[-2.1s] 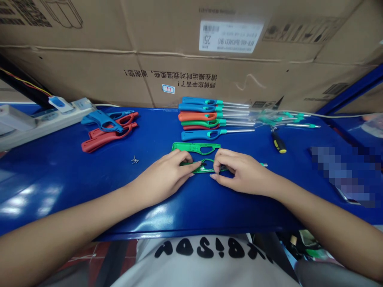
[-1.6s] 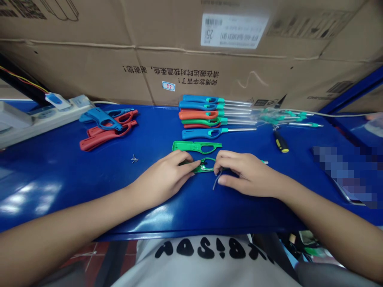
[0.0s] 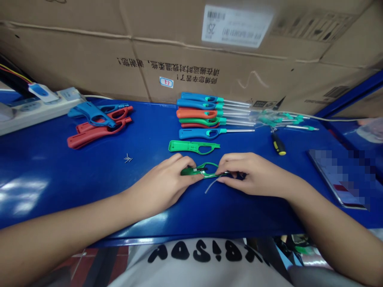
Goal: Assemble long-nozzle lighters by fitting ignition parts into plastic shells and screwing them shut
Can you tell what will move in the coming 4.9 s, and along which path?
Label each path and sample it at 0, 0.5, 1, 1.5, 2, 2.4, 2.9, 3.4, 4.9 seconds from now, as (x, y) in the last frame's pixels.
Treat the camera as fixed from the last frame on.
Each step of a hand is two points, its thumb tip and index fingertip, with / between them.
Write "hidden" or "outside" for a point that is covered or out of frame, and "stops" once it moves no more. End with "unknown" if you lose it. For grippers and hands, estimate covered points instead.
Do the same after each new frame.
metal nozzle with teal tip: (235, 175) (243, 172) (243, 172) (243, 172) (243, 172) (241, 169) (240, 166) (239, 166) (241, 171)
small teal trigger: hidden hidden hidden (247, 141) (232, 150) (206, 166) (202, 169) stops
left hand: (191, 180)/(207, 177) (189, 177)/(203, 175) (190, 177)/(200, 174) (191, 175)/(201, 169) (192, 175)/(201, 167) (192, 176)/(198, 170) stops
right hand: (221, 180)/(215, 180) (282, 122)/(278, 120) (271, 123)/(274, 124) (254, 140)/(256, 142) (237, 155)/(240, 158) (216, 170)/(214, 172) (212, 172)/(210, 175) (214, 174)/(209, 176) (265, 122)/(261, 112)

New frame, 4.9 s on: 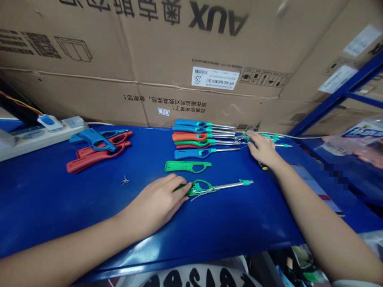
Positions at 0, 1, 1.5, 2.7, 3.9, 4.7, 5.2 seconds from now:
clear lighter gas tank: hidden hidden (212, 163) (193, 193) (181, 184) stops
left hand: (187, 197)/(192, 188) (185, 196)/(191, 190) (191, 194)/(196, 170) (194, 194)/(198, 201) (191, 188)/(189, 184) stops
right hand: (249, 142)/(244, 134) (244, 138)/(239, 137) (211, 170)/(214, 162) (200, 193)/(196, 193) (202, 188)/(202, 191) (200, 185)/(200, 186) (200, 185)/(199, 186)

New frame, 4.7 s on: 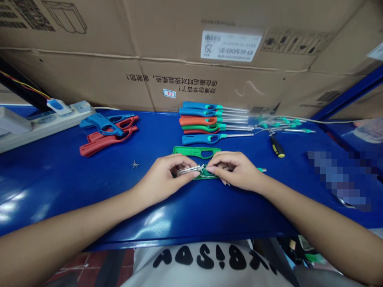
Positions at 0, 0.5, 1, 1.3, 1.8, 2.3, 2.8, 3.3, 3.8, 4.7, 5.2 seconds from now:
left hand: (198, 173)/(197, 170) (200, 174)/(197, 170) (198, 174)/(197, 171) (199, 174)/(198, 171) (200, 175)/(201, 173) (200, 175)/(202, 172) (202, 177)/(205, 172) (201, 176)/(202, 173) (202, 175)/(204, 173) (202, 175)/(203, 173) (198, 174)/(199, 167)

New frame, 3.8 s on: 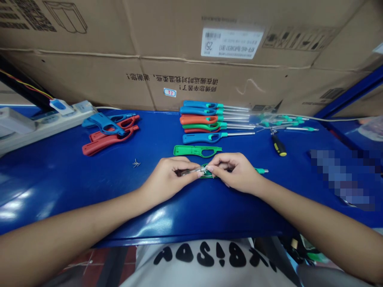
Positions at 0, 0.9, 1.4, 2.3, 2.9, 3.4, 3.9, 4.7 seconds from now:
green lighter base shell: (204, 175) (204, 175) (204, 175) (195, 172) stops
left hand: (203, 174)/(205, 171) (203, 174)/(204, 172) (198, 172)/(199, 165) (191, 173)/(195, 172) stops
right hand: (207, 168)/(211, 173) (207, 165)/(210, 170) (208, 164)/(209, 168) (209, 170)/(200, 167) (210, 182)/(198, 177) (209, 179)/(197, 173) (213, 169)/(205, 164) (217, 172)/(215, 174)

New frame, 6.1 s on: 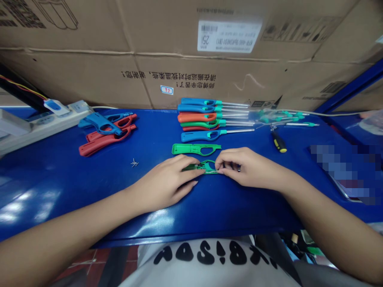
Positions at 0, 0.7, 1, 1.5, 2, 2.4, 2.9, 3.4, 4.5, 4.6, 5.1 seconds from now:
green lighter base shell: (197, 167) (198, 168) (199, 168) (199, 168) (196, 169) (196, 169) (196, 169) (197, 169) (199, 175) stops
green lighter cover shell: (195, 149) (195, 149) (195, 149) (195, 149) (195, 149) (195, 149) (195, 149) (197, 151) (209, 151) stops
clear lighter gas tank: (189, 167) (189, 168) (189, 169) (189, 169) (189, 170) (190, 169) (190, 169) (189, 169) (190, 179) stops
left hand: (196, 182)/(208, 173) (195, 181)/(208, 174) (194, 180)/(207, 173) (191, 178)/(206, 174) (188, 173)/(191, 170) (188, 173)/(192, 172) (188, 170)/(189, 167) (184, 160)/(185, 161) (195, 184)/(192, 183) (195, 182)/(193, 182) (193, 181)/(198, 180)
right hand: (221, 169)/(219, 174) (219, 170)/(215, 172) (217, 171)/(213, 174) (217, 172)/(213, 174) (217, 170)/(216, 174) (217, 171)/(217, 175) (217, 170)/(215, 173) (223, 156)/(213, 156) (228, 149)/(226, 151) stops

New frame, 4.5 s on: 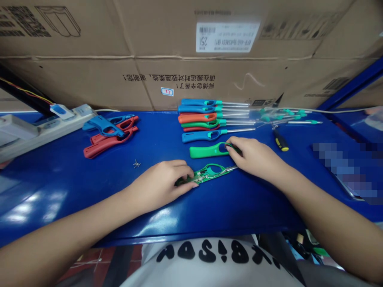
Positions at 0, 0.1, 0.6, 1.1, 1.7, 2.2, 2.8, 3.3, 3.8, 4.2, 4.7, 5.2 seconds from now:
green lighter base shell: (200, 175) (200, 175) (200, 174) (198, 172) (200, 172) (199, 172) (199, 174) (200, 175) (200, 169) (201, 166) (200, 155) (200, 158)
green lighter cover shell: (209, 151) (209, 151) (208, 152) (208, 153) (202, 160) (201, 168) (201, 168) (202, 169) (202, 164) (202, 161) (200, 158) (200, 161)
metal nozzle with teal tip: (233, 168) (233, 168) (234, 169) (234, 169) hidden hidden hidden hidden (246, 160) (249, 162) (248, 160) (247, 157)
left hand: (196, 184)/(194, 183) (196, 182)/(194, 182) (194, 181)/(199, 180) (189, 178)/(196, 176) (195, 170)/(199, 156) (194, 176)/(201, 165) (195, 178)/(201, 167) (195, 179)/(201, 167) (194, 174)/(197, 162) (193, 169)/(193, 164) (193, 164)/(193, 148) (193, 167)/(188, 165)
right hand: (229, 149)/(227, 150) (228, 149)/(227, 150) (227, 150)/(225, 149) (219, 156)/(219, 146) (214, 163)/(214, 156) (213, 175)/(214, 164) (214, 175)/(212, 163) (215, 176)/(213, 164) (213, 171)/(213, 163) (213, 167)/(215, 164) (220, 156)/(227, 161) (218, 161)/(213, 162)

